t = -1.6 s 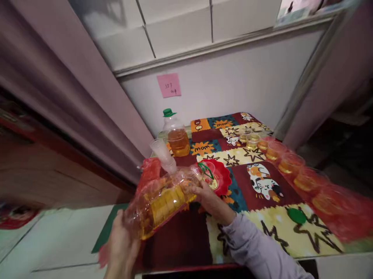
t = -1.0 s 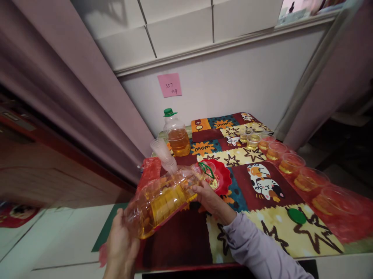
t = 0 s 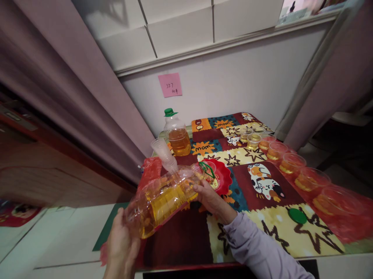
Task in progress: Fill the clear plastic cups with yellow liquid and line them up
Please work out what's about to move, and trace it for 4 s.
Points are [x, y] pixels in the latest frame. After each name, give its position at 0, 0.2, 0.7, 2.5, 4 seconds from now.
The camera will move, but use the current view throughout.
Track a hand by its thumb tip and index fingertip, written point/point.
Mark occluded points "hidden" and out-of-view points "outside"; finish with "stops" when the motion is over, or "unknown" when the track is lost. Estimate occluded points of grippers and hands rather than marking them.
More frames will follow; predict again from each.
open oil bottle with green handle: [166, 200] [166, 200] [166, 200] [165, 203] [155, 206]
clear plastic cup: hidden hidden hidden [207, 173] [218, 158]
right hand: [191, 188]/[186, 174] [191, 187]/[186, 174] [191, 187]/[186, 174] [171, 213]/[177, 185] [217, 157]/[220, 143]

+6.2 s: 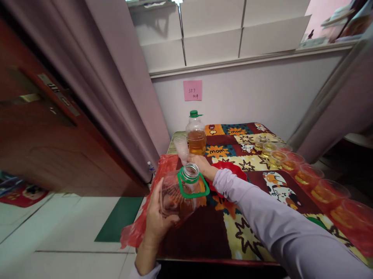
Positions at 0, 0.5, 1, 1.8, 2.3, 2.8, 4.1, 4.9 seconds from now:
open oil bottle with green handle: hidden [180, 195] [181, 193] [187, 191] [196, 189] [194, 196] [188, 196] [190, 196]
clear plastic cup: hidden hidden [190, 150] [225, 172] stops
right hand: [189, 164]/[188, 166] [190, 164]/[190, 164] [194, 153]/[193, 154] [230, 175]/[227, 171] [212, 213]/[208, 173] [210, 205]/[205, 176] [219, 178]/[208, 169] [221, 176]/[209, 173]

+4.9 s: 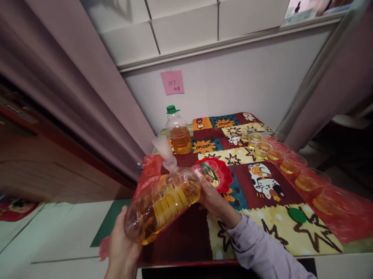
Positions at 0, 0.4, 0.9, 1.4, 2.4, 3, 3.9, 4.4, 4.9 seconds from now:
open oil bottle with green handle: [166, 204] [166, 204] [166, 204] [166, 203] [166, 204] [166, 203] [166, 203] [172, 199] [165, 202]
left hand: [133, 208]/[137, 202] [132, 208]/[139, 201] [131, 208]/[139, 201] [132, 208]/[139, 201] [132, 209]/[139, 201] [131, 209]/[140, 196] [132, 206]/[139, 201] [142, 204]/[147, 200] [163, 226]/[148, 188]
right hand: [199, 178]/[188, 176] [199, 177]/[189, 176] [199, 177]/[189, 176] [200, 177]/[188, 177] [200, 177]/[188, 177] [199, 176]/[189, 177] [199, 176]/[189, 176] [193, 183]/[185, 178] [168, 207]/[170, 188]

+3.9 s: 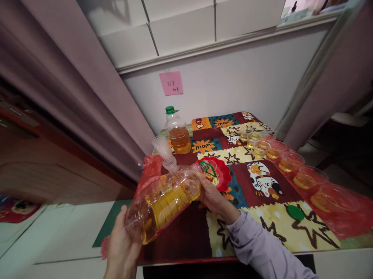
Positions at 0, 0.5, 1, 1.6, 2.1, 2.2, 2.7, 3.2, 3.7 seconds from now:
open oil bottle with green handle: [166, 202] [172, 198] [164, 201] [157, 205] [155, 202] stops
clear plastic cup: [210, 170] [210, 170] [210, 170] [208, 171] [208, 168] [207, 168] [264, 152] [272, 154] [271, 158]
left hand: [132, 206]/[139, 201] [142, 204]/[148, 200] [162, 224]/[148, 188] [156, 224]/[142, 190] [151, 222]/[140, 191] [154, 221]/[141, 190] [151, 222]/[140, 190] [152, 222]/[140, 189] [148, 226]/[137, 187]
right hand: [198, 175]/[188, 175] [191, 182]/[184, 177] [167, 205]/[169, 187] [206, 173]/[210, 158] [202, 173]/[209, 164] [202, 170]/[209, 161] [259, 157]/[265, 150] [267, 160]/[274, 153] [265, 159]/[275, 154]

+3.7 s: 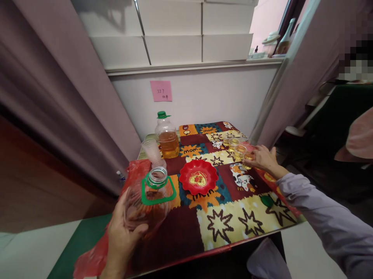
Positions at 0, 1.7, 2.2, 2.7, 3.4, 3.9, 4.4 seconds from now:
open oil bottle with green handle: [148, 203] hidden [154, 203] [156, 202] [160, 201] [167, 199] [161, 204]
clear plastic cup: hidden [170, 152] [198, 171] stops
right hand: [244, 160]/[251, 156] [172, 158]/[171, 160] [199, 174]/[200, 177] [206, 169]/[203, 164] [199, 177]/[202, 162] [163, 228]/[167, 185] unknown

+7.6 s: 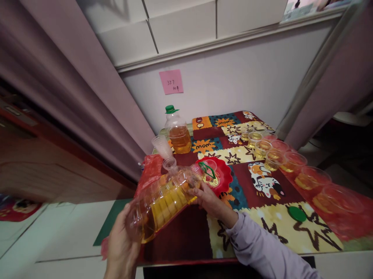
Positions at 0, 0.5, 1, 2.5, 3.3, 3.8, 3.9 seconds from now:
left hand: [133, 204]/[136, 200] [136, 203]/[138, 198] [135, 204]/[138, 199] [136, 203]/[137, 199] [136, 203]/[138, 199] [141, 207]/[141, 204] [140, 208]/[141, 205]

